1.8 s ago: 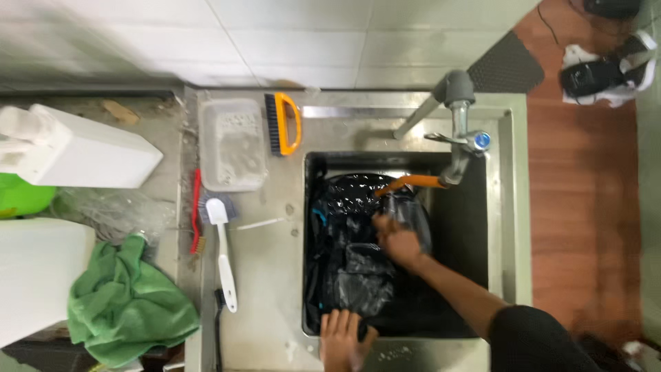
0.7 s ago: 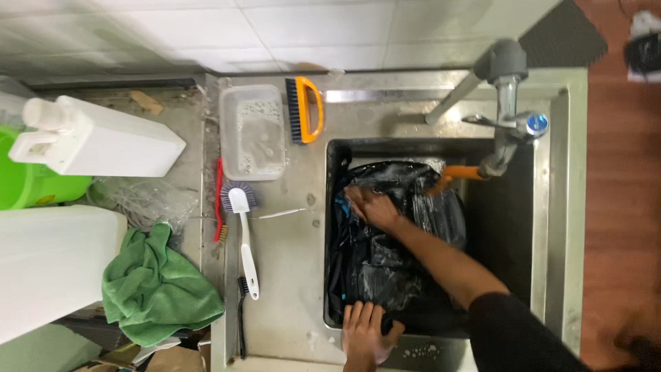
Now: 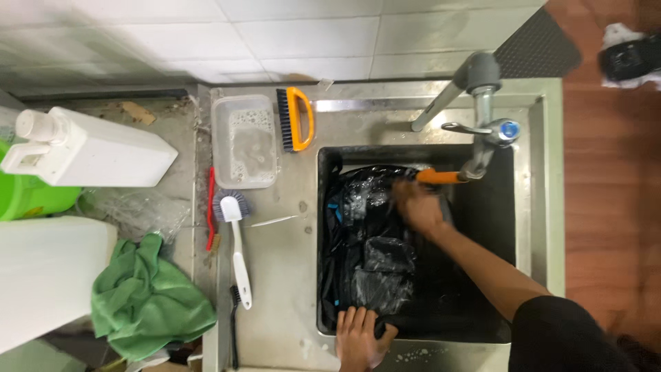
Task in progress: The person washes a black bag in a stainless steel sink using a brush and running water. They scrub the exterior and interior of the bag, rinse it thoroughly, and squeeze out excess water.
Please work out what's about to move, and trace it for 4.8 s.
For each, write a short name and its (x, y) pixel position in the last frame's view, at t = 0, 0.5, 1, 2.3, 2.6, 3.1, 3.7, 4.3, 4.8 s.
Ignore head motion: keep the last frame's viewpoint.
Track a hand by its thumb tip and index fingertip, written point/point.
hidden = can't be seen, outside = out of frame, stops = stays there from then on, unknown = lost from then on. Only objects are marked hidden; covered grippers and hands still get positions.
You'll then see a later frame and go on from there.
small wooden scrub brush with white bristles: hidden hidden hidden hidden hidden hidden (298, 179) (245, 136) (307, 202)
left hand: (383, 321)/(373, 327) (385, 317)/(374, 321) (385, 317)/(374, 322) (391, 316)/(376, 314) (387, 316)/(376, 319) (388, 316)/(376, 320) (396, 316)/(383, 314) (406, 313)/(389, 318) (398, 317)/(387, 313)
right hand: (401, 207)/(398, 201) (413, 231)/(401, 213) (370, 219)/(373, 217) (427, 201)/(433, 190) (443, 233)/(450, 226) (441, 234)/(453, 224) (291, 161)/(293, 140) (239, 139)/(249, 127) (294, 188)/(296, 163)

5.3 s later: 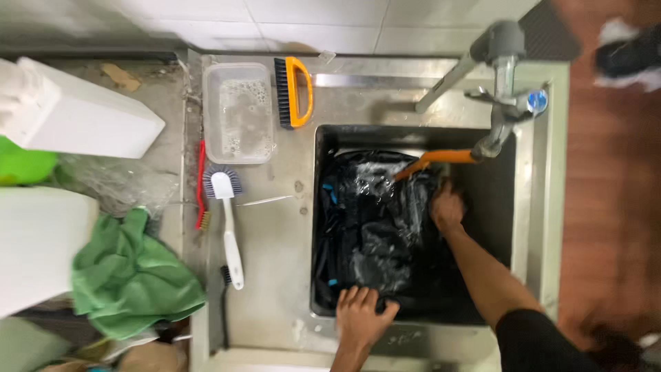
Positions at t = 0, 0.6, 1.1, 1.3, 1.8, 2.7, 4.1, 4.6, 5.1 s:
small wooden scrub brush with white bristles: hidden hidden hidden hidden hidden hidden (364, 235) (396, 254) (400, 260)
left hand: (382, 300)/(372, 304) (381, 298)/(372, 305) (383, 298)/(373, 310) (382, 300)/(373, 311) (382, 301)/(373, 312) (383, 297)/(375, 310) (392, 299)/(382, 305) (395, 298)/(385, 305) (389, 289)/(385, 298)
right hand: (433, 191)/(440, 173) (366, 238)/(360, 218) (389, 185)/(363, 170) (359, 178)/(362, 182) (337, 168)/(329, 165) (379, 188)/(370, 178) (364, 228)/(356, 234) (392, 247)/(378, 250) (392, 258)/(380, 251)

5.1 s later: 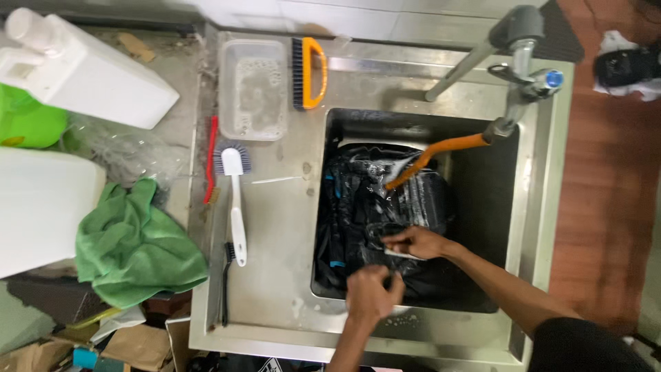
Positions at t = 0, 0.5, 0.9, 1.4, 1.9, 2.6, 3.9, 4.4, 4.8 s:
small wooden scrub brush with white bristles: (401, 251) (407, 267) (421, 267) (404, 248) (390, 231) (394, 227) (377, 265) (383, 261) (388, 259)
left hand: (390, 275)/(385, 284) (387, 224)/(383, 225) (385, 247)/(389, 240) (374, 238)/(376, 236) (373, 244)/(374, 245) (370, 247)/(371, 249) (422, 321)/(394, 284) (425, 305)/(397, 286) (419, 301)/(397, 286)
right hand: (394, 248)/(382, 240) (406, 279)/(391, 260) (416, 278)/(407, 260) (405, 248)/(402, 229) (393, 255)/(385, 256) (394, 247)/(383, 249) (388, 268)/(374, 264) (409, 270)/(395, 270) (394, 263)/(385, 262)

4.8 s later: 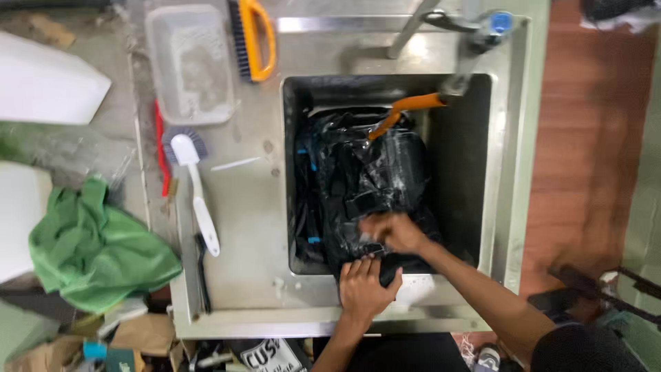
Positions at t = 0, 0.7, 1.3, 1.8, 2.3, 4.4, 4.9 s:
small wooden scrub brush with white bristles: (370, 232) (392, 211) (412, 190) (394, 216) hidden hidden hidden
left hand: (400, 273)/(378, 260) (400, 273)/(377, 267) (390, 238)/(375, 245) (354, 206)/(358, 213) (359, 218)/(358, 227) (356, 264)/(354, 276) (358, 264)/(357, 274)
right hand: (377, 236)/(367, 237) (379, 228)/(369, 212) (402, 200)/(399, 191) (380, 210)/(381, 206) (413, 159)/(424, 156) (398, 117)/(396, 121) (347, 125)/(341, 116)

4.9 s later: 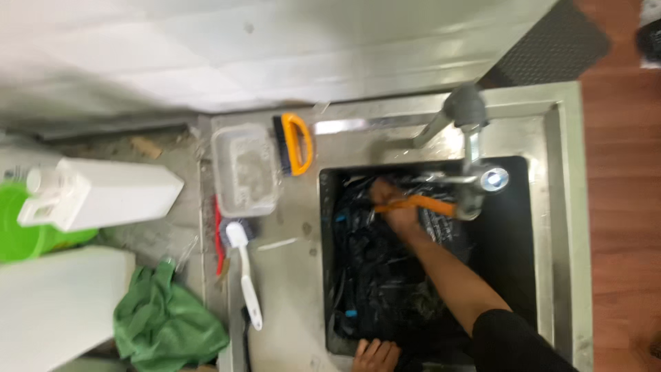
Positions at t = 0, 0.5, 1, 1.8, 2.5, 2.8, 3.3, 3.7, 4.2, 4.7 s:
black backpack: (398, 267) (405, 269) (398, 256) (419, 286) (450, 287) (402, 258) (386, 268) (385, 285) (391, 263) (406, 289)
small wooden scrub brush with white bristles: hidden hidden (520, 309) (484, 298) (525, 265) (444, 279) (391, 299) (379, 344) (448, 270) (490, 303)
left hand: (396, 345)/(396, 355) (426, 360)/(397, 363) (426, 309)/(411, 299) (433, 239)/(392, 225) (428, 289)/(423, 270) (369, 253)/(349, 231) (337, 253)/(317, 248) (404, 259)/(382, 221) (481, 275)/(484, 252) (457, 344)/(443, 328)
right hand: (382, 197)/(376, 189) (356, 226)/(355, 209) (516, 313)/(521, 288) (458, 299)/(483, 277) (492, 281)/(520, 242) (429, 283)/(445, 248) (387, 310)/(386, 274) (371, 351)/(377, 321) (434, 275)/(456, 245) (485, 290)/(485, 269)

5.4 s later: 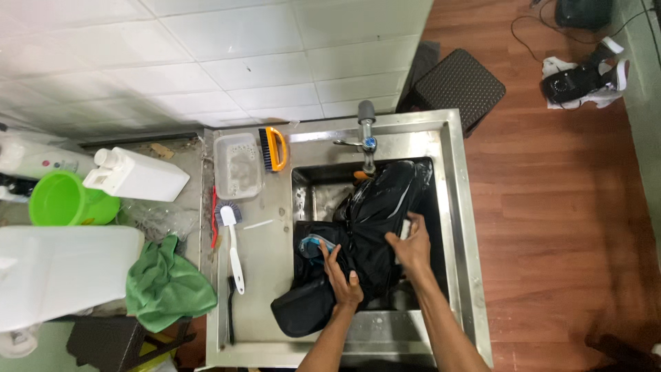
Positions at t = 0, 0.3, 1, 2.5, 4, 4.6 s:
black backpack: (353, 240) (361, 230) (366, 238) (376, 239) stops
small wooden scrub brush with white bristles: (406, 228) (376, 245) (399, 260) (353, 218) (351, 251) (375, 285)
orange faucet hose: (360, 175) (360, 175) (360, 175) (340, 191) (357, 193) hidden
left hand: (351, 270)/(338, 244) (340, 260)/(340, 258) (395, 249)/(380, 226) (330, 192)/(330, 185) (333, 222)/(329, 225) (379, 177)/(368, 137)
right hand: (389, 233)/(404, 216) (365, 250)/(383, 232) (389, 263)/(397, 250) (357, 207)/(355, 211) (352, 251)/(360, 241) (369, 289)/(379, 263)

